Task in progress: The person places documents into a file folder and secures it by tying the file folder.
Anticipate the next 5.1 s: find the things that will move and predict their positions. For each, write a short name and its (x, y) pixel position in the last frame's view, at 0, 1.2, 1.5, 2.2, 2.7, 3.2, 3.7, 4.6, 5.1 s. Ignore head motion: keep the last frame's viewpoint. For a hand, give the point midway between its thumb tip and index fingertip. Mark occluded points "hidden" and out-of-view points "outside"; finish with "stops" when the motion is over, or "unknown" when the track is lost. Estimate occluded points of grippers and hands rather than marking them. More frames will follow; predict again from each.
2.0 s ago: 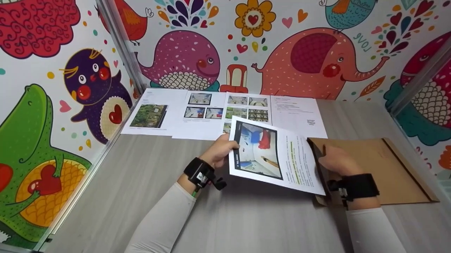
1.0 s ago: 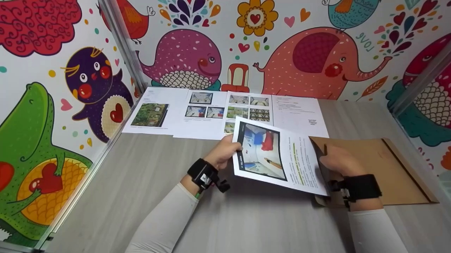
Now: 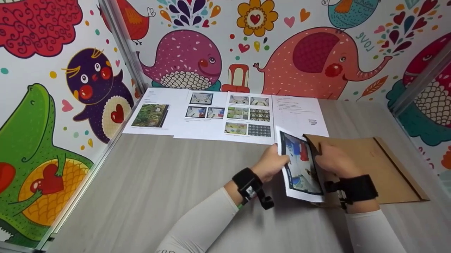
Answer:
sheet with one large photo and highlighted text: (304, 167) (299, 169) (298, 169) (303, 165) (303, 163) (290, 156) hidden hidden hidden
brown string-tie file folder: (365, 169) (365, 169) (364, 170) (354, 163) (351, 162) (338, 166) (346, 166) (386, 167) (386, 168)
left hand: (290, 157) (286, 166) (285, 167) (295, 164) (292, 163) (290, 164) (292, 162) (266, 144) (266, 146)
right hand: (320, 154) (314, 161) (313, 167) (314, 154) (316, 154) (300, 162) (308, 157) (346, 161) (337, 163)

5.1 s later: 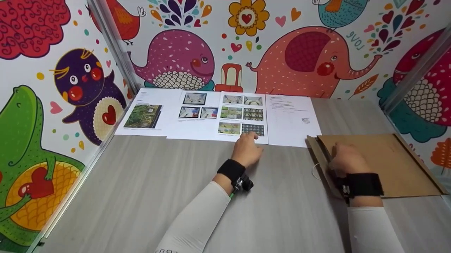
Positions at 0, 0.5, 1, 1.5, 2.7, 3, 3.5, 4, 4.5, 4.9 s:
sheet with six photos: (242, 115) (242, 115) (242, 115) (242, 115) (241, 117) (238, 117) (240, 114) (235, 112) (250, 102) (278, 109)
left hand: (259, 145) (260, 146) (243, 136) (221, 133) (224, 136) (225, 130) (231, 127) (230, 128) (247, 128) (262, 125)
right hand: (329, 161) (285, 153) (283, 142) (258, 144) (256, 148) (253, 149) (245, 154) (251, 145) (272, 123) (300, 118)

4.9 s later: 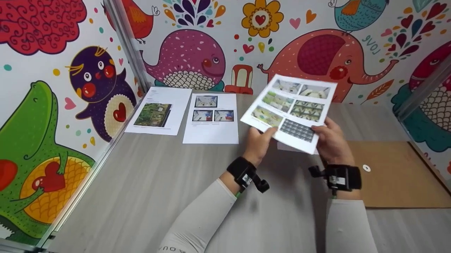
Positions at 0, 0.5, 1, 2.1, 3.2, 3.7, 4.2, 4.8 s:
sheet with six photos: (290, 112) (294, 127) (276, 162) (270, 151) (281, 135) (291, 146) (300, 154) (303, 153)
left hand: (274, 128) (232, 110) (235, 127) (235, 133) (248, 139) (257, 146) (266, 154) (269, 154)
right hand: (312, 122) (320, 129) (298, 144) (328, 135) (344, 166) (347, 161) unknown

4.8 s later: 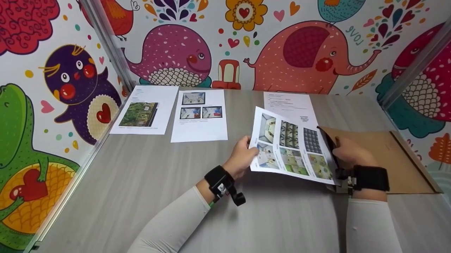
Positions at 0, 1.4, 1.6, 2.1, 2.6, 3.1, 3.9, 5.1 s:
brown string-tie file folder: (378, 160) (373, 159) (373, 158) (372, 157) (374, 157) (371, 150) (352, 150) (345, 153)
sheet with six photos: (292, 146) (315, 149) (318, 148) (312, 154) (313, 155) (315, 149) (301, 148) (299, 148)
left hand: (259, 149) (297, 151) (299, 151) (294, 159) (294, 161) (296, 156) (296, 154) (290, 154)
right hand: (332, 150) (325, 150) (326, 147) (326, 151) (332, 157) (340, 142) (320, 140) (315, 143)

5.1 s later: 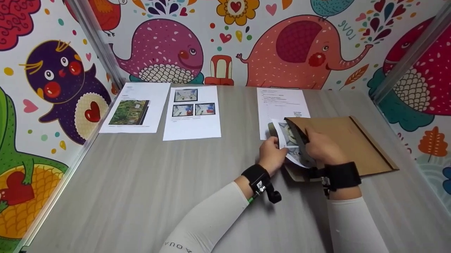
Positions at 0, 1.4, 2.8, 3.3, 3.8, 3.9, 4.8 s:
brown string-tie file folder: (338, 148) (330, 148) (355, 146) (354, 147) (361, 146) stops
white sheet with text only: (283, 112) (283, 112) (283, 112) (283, 112) (283, 112) (283, 112) (264, 115)
left hand: (284, 150) (286, 151) (263, 139) (255, 135) (256, 132) (256, 132) (248, 130)
right hand: (309, 138) (307, 139) (332, 154) (309, 136) (289, 128) (286, 133) (275, 133)

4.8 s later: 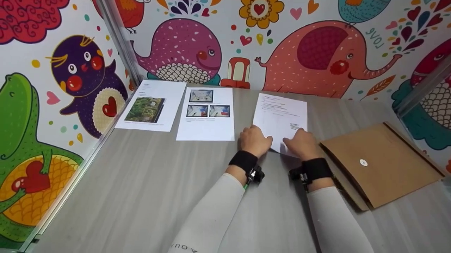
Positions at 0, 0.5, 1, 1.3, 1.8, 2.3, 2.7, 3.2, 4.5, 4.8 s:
white sheet with text only: (280, 122) (275, 122) (270, 119) (275, 119) (293, 122) (310, 115) (323, 118) (306, 128) (267, 127) (267, 129)
left hand: (263, 136) (262, 132) (266, 132) (268, 127) (284, 133) (278, 123) (254, 103) (254, 114) (235, 128) (237, 130)
right hand: (291, 141) (283, 139) (294, 131) (308, 129) (307, 125) (322, 120) (354, 117) (352, 122) (338, 164) (332, 164)

